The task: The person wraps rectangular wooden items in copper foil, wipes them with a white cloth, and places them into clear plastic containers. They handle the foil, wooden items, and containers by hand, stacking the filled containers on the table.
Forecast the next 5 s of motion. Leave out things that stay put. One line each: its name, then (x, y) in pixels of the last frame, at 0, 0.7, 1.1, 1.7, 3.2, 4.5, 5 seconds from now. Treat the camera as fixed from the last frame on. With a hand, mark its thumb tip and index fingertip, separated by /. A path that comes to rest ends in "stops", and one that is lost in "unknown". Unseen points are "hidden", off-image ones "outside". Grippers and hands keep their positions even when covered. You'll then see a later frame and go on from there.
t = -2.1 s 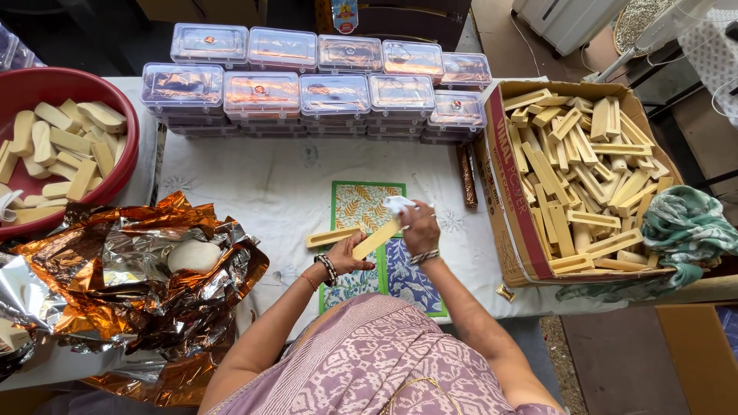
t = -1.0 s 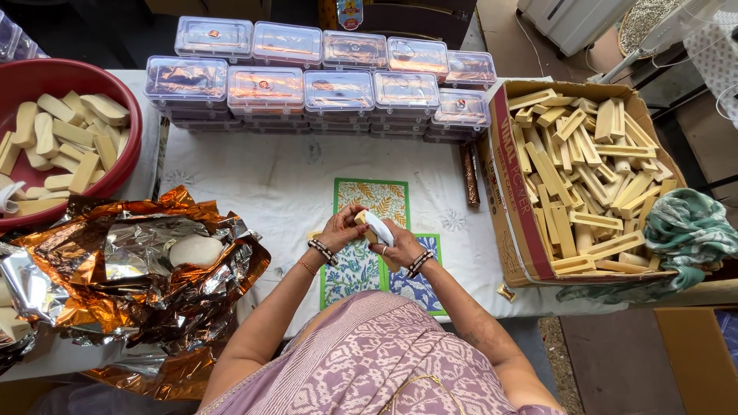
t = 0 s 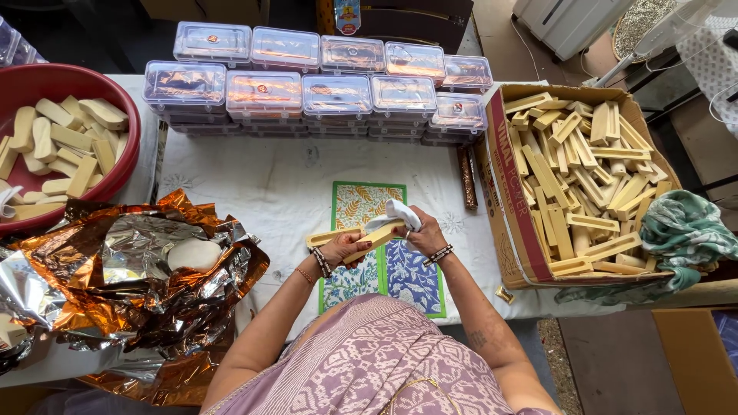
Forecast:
grooved rectangular wooden piece: (374, 240) (377, 243) (377, 224) (377, 236) (354, 223) (376, 232) (369, 225)
small white cloth: (399, 214) (392, 210) (399, 229) (382, 227) (408, 230) (392, 198) (426, 210)
left hand: (368, 244)/(371, 244) (373, 226)/(380, 244) (369, 227)/(374, 221) (366, 218)/(361, 205) (328, 215)/(329, 209) (379, 239)/(380, 234) (358, 235)/(362, 229)
right hand: (390, 233)/(393, 215) (392, 213)/(396, 210) (411, 207)/(400, 213) (372, 242)/(374, 226) (415, 240)/(412, 231) (390, 201)/(400, 196) (425, 211)/(434, 217)

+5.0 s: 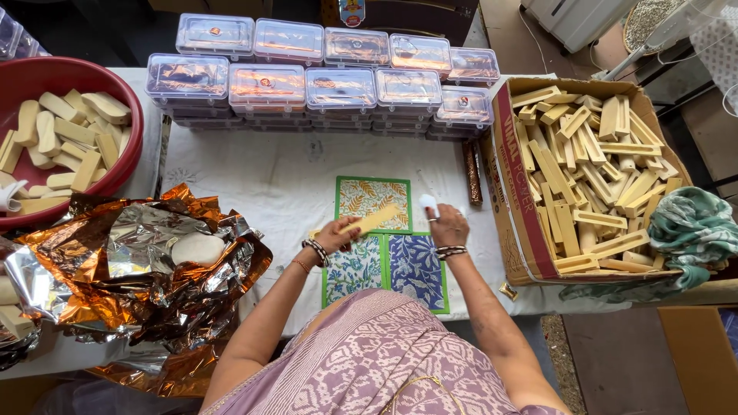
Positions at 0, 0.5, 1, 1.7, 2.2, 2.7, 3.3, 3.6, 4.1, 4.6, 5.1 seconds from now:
grooved rectangular wooden piece: (371, 220) (349, 214) (368, 210) (426, 210) (393, 218) (397, 199) (410, 187) (411, 182) (419, 187) (398, 196) (382, 200)
grooved rectangular wooden piece: (322, 233) (350, 229) (376, 218) (377, 217) (391, 215) (413, 215) (493, 212) (499, 210) (479, 216) (507, 217) (442, 214)
small white cloth: (429, 205) (444, 226) (470, 243) stops
left hand: (360, 230)/(364, 224) (344, 240)/(333, 223) (364, 233)/(354, 226) (360, 225)/(356, 214) (380, 229)/(382, 214) (371, 222)/(371, 204) (374, 201)/(364, 181) (372, 195)/(367, 179) (385, 204)/(377, 181) (394, 208)/(387, 182) (360, 203)/(353, 193)
right hand: (427, 207)/(436, 213) (442, 235)/(451, 226) (399, 220)/(412, 210) (445, 198)/(444, 193) (396, 217)/(398, 207) (417, 199)/(413, 191) (446, 188)/(440, 176) (448, 186)/(445, 172) (422, 188)/(433, 159) (397, 202)/(392, 185) (398, 219)/(398, 195)

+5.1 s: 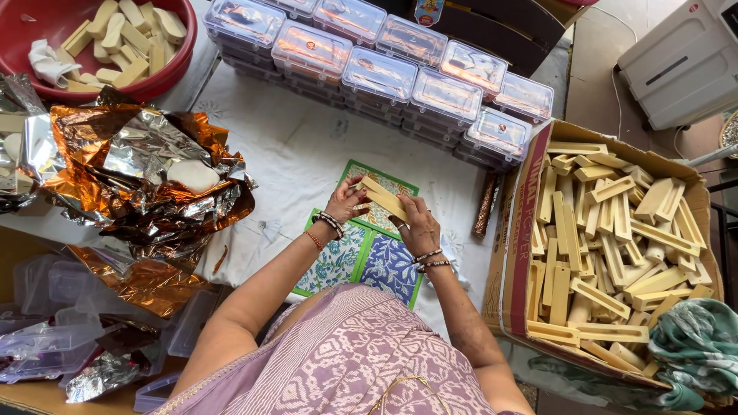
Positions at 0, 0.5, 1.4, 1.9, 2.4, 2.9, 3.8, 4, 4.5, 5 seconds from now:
grooved rectangular wooden piece: (385, 195) (386, 205) (384, 209) (383, 209) (383, 208) (385, 209) (384, 207) (390, 214) (402, 230) (396, 222)
grooved rectangular wooden piece: (381, 202) (383, 210) (381, 215) (379, 214) (379, 213) (381, 214) (381, 213) (386, 220) (398, 234) (392, 227)
copper and silver foil sheet: hidden hidden hidden hidden (165, 151) (154, 148) (341, 168) (377, 195) (389, 190) (371, 201)
left hand: (364, 190)/(363, 179) (344, 239)/(342, 232) (158, 140)/(121, 119) (166, 155)/(141, 145) (151, 146)/(144, 144) (143, 142)/(139, 140) (317, 139)/(322, 138) (343, 151)/(347, 153) (337, 183)/(340, 181) (329, 210)/(329, 211)
right hand: (393, 219)/(401, 195) (395, 224)/(401, 206) (393, 227)/(400, 207) (392, 227)/(400, 208) (391, 228)/(399, 208) (392, 229)/(399, 209) (392, 227)/(401, 205) (386, 219)/(404, 190) (416, 202)/(413, 195) (413, 205)/(410, 205)

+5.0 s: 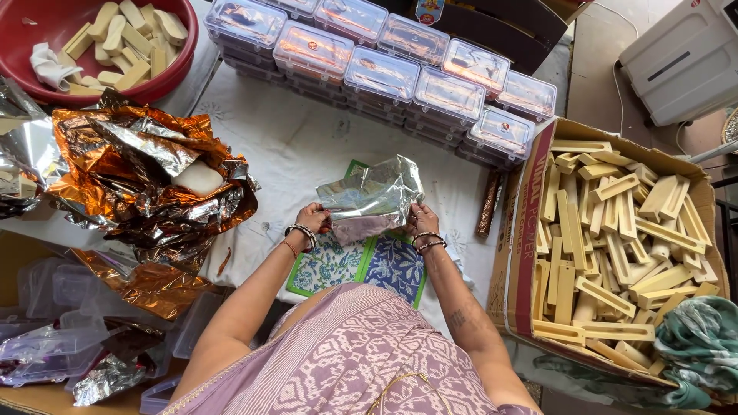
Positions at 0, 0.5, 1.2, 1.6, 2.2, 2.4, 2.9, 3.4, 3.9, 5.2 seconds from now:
grooved rectangular wooden piece: (396, 220) (390, 212) (437, 189) (382, 203) (396, 209) (398, 209) (403, 200) (394, 200) (367, 211) (368, 212)
grooved rectangular wooden piece: (393, 225) (387, 218) (429, 191) (377, 208) (389, 214) (391, 214) (394, 205) (388, 205) (366, 217) (366, 218)
copper and silver foil sheet: (371, 199) (346, 193) (375, 186) (379, 191) (374, 194) (373, 194) (373, 193) (377, 186) stops
left hand: (329, 209)/(330, 209) (314, 214)/(305, 205) (347, 215)/(328, 201) (354, 229)/(333, 208) (352, 239)/(355, 226) (353, 231)/(354, 227) (359, 239)/(359, 231) (375, 228)/(372, 224) (352, 211)/(351, 194) (354, 228)/(351, 224)
right hand: (413, 203)/(411, 204) (394, 228)/(404, 206) (429, 208)/(446, 199) (388, 222)/(399, 205) (400, 231)/(413, 216) (403, 228)/(413, 216) (403, 221)/(414, 207) (399, 219)/(409, 203) (379, 224)/(380, 201) (386, 225)/(386, 205)

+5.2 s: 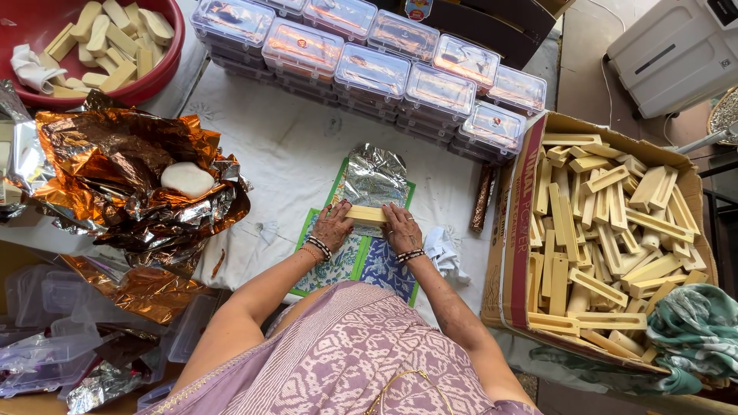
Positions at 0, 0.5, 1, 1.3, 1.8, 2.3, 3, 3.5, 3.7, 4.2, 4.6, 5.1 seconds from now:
left hand: (352, 229)/(349, 224) (354, 232)/(353, 223) (351, 216)/(353, 210) (353, 213)/(351, 200) (352, 189)/(350, 187) (356, 205)/(369, 192) (355, 207)/(368, 194) (356, 201)/(358, 193) (356, 199)/(357, 191) (351, 209)/(355, 190) (353, 205)/(351, 193) (352, 194)/(351, 184)
right hand: (384, 225)/(384, 205) (376, 234)/(383, 207) (386, 229)/(384, 205) (390, 217)/(385, 201) (397, 199)/(398, 198) (396, 199)/(397, 198) (386, 210)/(385, 200) (388, 201)/(384, 197) (386, 198)/(385, 197) (384, 204)/(391, 194) (388, 210)/(389, 201) (389, 199)/(391, 197)

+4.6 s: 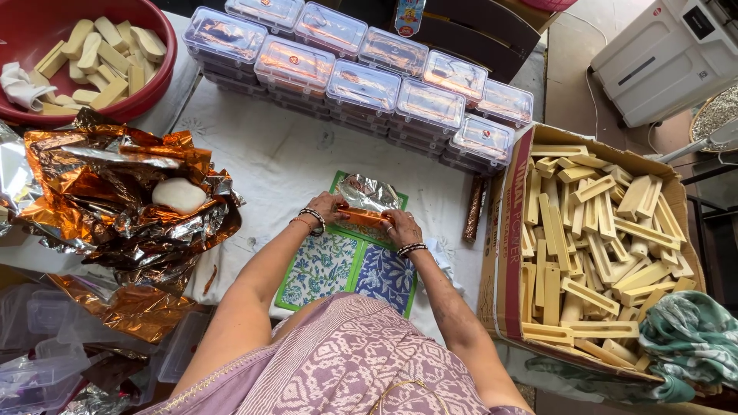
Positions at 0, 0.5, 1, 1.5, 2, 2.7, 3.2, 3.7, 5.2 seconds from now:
copper and silver foil sheet: (367, 199) (366, 198) (366, 199) (364, 204) (368, 206) (366, 206) (367, 209) (365, 213) (389, 204)
left hand: (348, 217)/(346, 205) (346, 206)/(345, 196) (344, 213)/(347, 203) (346, 206)/(349, 196) (342, 213)/(350, 201) (348, 202)/(350, 193) (346, 209)/(350, 197) (346, 204)/(349, 197) (371, 205)/(370, 173)
right hand: (383, 222)/(384, 213) (383, 210)/(385, 209) (382, 221)/(383, 208) (382, 211)/(380, 208) (380, 224)/(387, 209) (386, 209)/(389, 208) (387, 218)/(389, 205) (387, 211)/(389, 210) (419, 206)/(405, 213)

